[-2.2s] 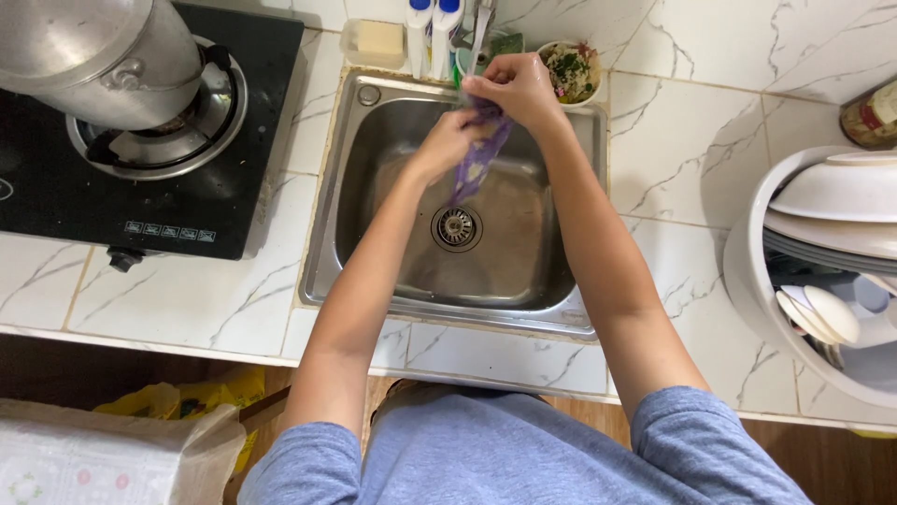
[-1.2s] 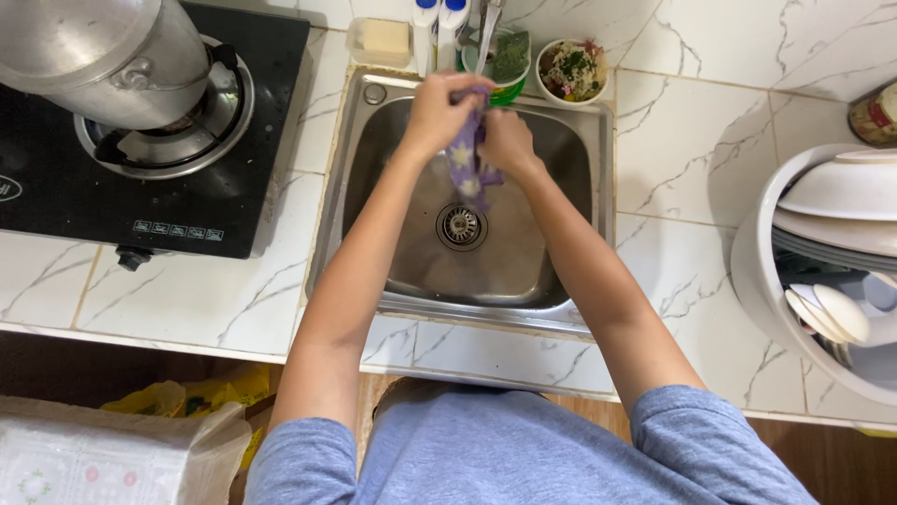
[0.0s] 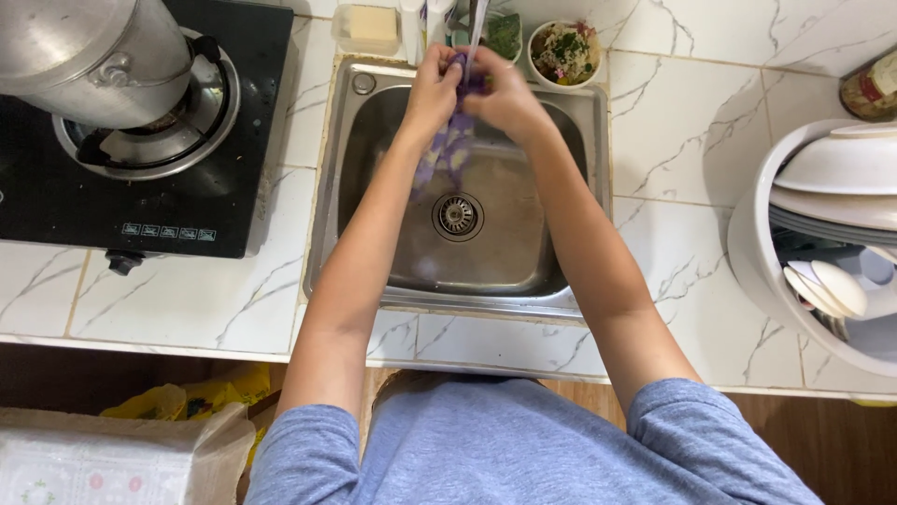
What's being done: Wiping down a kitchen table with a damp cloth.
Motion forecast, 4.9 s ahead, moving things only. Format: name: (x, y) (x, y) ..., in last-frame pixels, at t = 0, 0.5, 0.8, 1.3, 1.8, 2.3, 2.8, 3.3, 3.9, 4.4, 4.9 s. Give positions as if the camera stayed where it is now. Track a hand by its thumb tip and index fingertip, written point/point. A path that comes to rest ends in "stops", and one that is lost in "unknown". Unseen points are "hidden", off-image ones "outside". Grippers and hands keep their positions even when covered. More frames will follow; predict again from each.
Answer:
purple patterned cloth: (448, 135) (455, 147) (467, 118) (484, 111) (480, 126) (461, 129) (451, 124) (443, 126) (448, 131) (435, 166) (468, 128)
left hand: (460, 64)/(460, 61) (462, 80)/(465, 51) (487, 122)/(484, 78) (496, 137)/(495, 123) (477, 83)/(475, 78) (480, 67)/(471, 93) (427, 65)/(442, 92) (419, 85)/(440, 96) (448, 123)/(437, 111) (452, 126)/(464, 114) (462, 123)/(451, 109)
right hand: (462, 106)/(455, 53) (460, 84)/(465, 67) (470, 79)/(472, 59) (512, 56)/(517, 45) (509, 134)/(502, 108) (446, 166)/(448, 118) (452, 165)/(455, 98) (454, 89)/(461, 83) (461, 89)/(468, 78) (464, 140)/(456, 85) (498, 67)/(482, 61)

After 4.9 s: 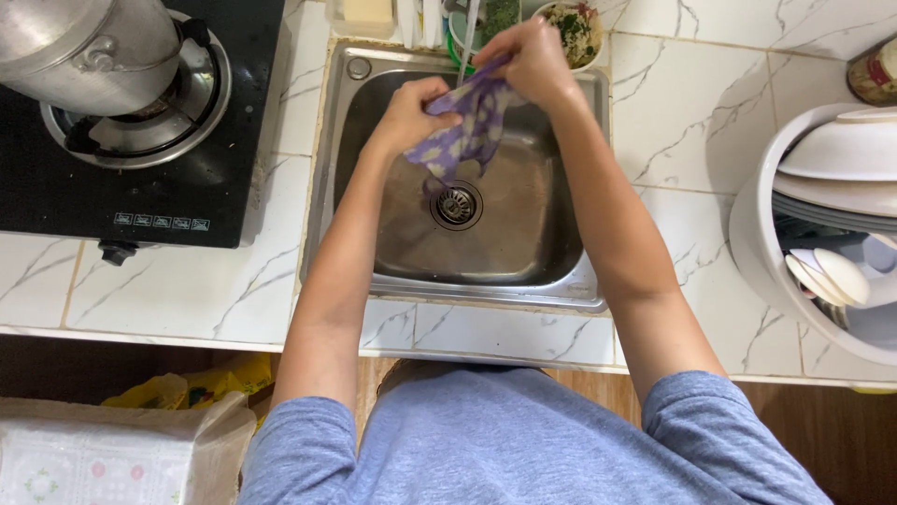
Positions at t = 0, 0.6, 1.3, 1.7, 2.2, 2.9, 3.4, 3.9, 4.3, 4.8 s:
purple patterned cloth: (465, 126) (442, 120) (473, 121) (471, 126) (443, 126) (430, 147) (414, 160) (408, 158) (400, 162) (404, 176)
left hand: (459, 121)/(448, 107) (449, 93)/(453, 57) (443, 82)/(454, 80) (493, 85)/(495, 79) (445, 52)/(447, 93) (432, 97)/(436, 122) (434, 122)/(417, 126) (421, 140)/(404, 117) (412, 151)/(403, 125) (412, 155)/(397, 121)
right hand: (495, 63)/(478, 58) (464, 88)/(465, 71) (515, 125)/(507, 109) (450, 156)/(444, 136) (425, 154)/(439, 137) (436, 175)/(436, 158) (472, 154)/(469, 149) (447, 14)/(459, 16) (472, 53)/(478, 55) (414, 132)/(420, 142)

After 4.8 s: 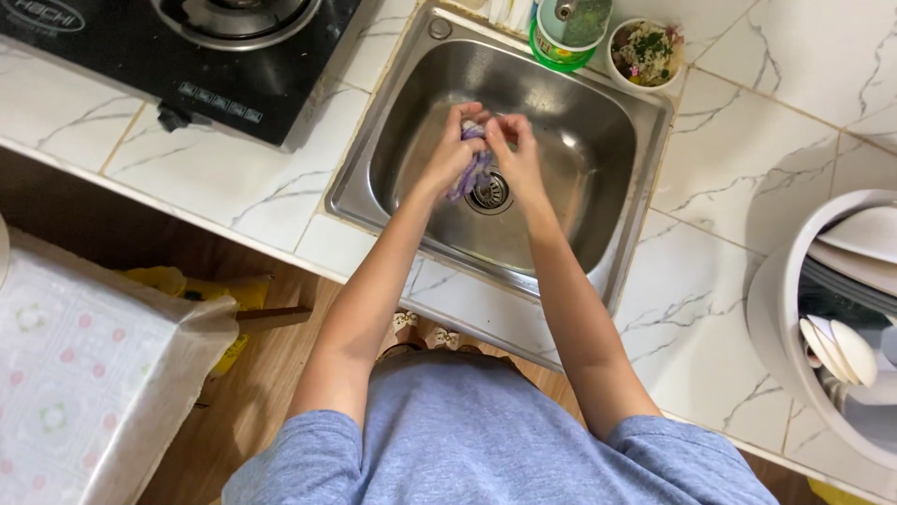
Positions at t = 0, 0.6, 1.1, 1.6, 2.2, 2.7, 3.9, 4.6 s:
purple patterned cloth: (475, 160) (338, 196) (177, 273) outside outside outside outside outside
left hand: (484, 144)/(479, 108) (353, 155)/(308, 117) (190, 278)/(169, 252) (4, 314)/outside outside outside outside outside
right hand: (493, 122)/(495, 134) (352, 201)/(356, 161) (225, 252)/(230, 225) (39, 282)/(37, 257) outside outside (63, 427)/(40, 385) outside

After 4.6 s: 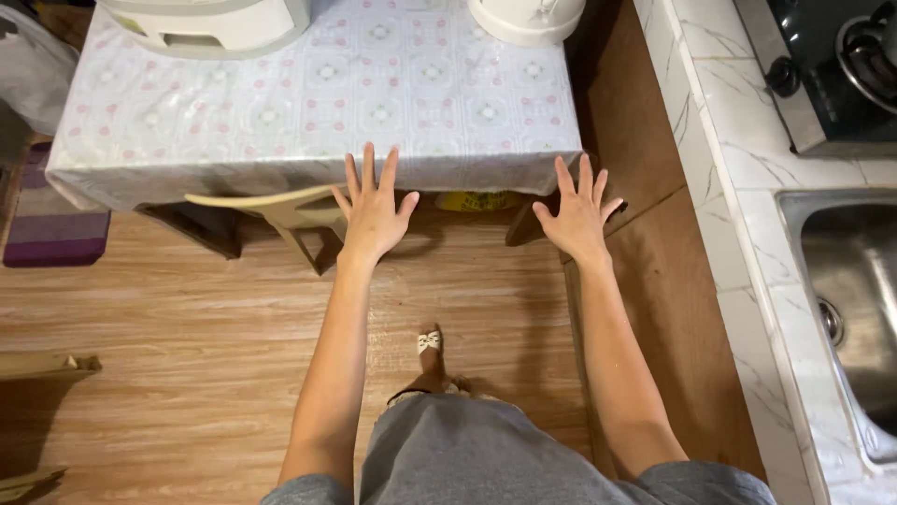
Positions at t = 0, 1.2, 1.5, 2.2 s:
left hand: (416, 192)/(392, 145) (436, 208)/(405, 153) (436, 205)/(405, 149) (425, 213)/(396, 159)
right hand: (535, 208)/(559, 158) (564, 229)/(593, 176) (567, 231)/(598, 179) (566, 458)/(559, 455)

